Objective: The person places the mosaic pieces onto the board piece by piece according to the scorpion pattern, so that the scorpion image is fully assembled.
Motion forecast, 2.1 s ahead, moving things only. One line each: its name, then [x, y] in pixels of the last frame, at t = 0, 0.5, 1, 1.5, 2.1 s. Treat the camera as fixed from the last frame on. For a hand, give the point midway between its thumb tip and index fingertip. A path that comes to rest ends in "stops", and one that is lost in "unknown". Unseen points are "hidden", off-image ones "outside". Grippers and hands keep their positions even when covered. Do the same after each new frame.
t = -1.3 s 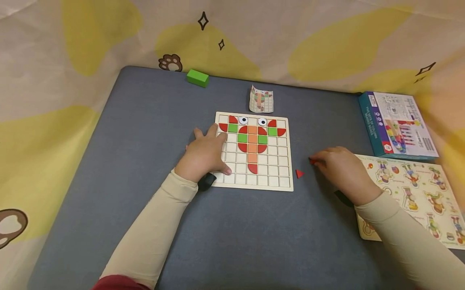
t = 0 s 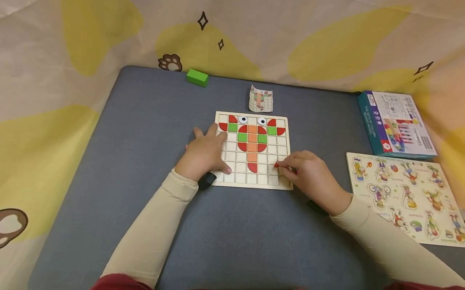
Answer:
small red triangular mosaic piece: [277, 165] [261, 170] stops
right hand: [277, 168] [260, 175] [265, 174] [298, 172] [288, 173]

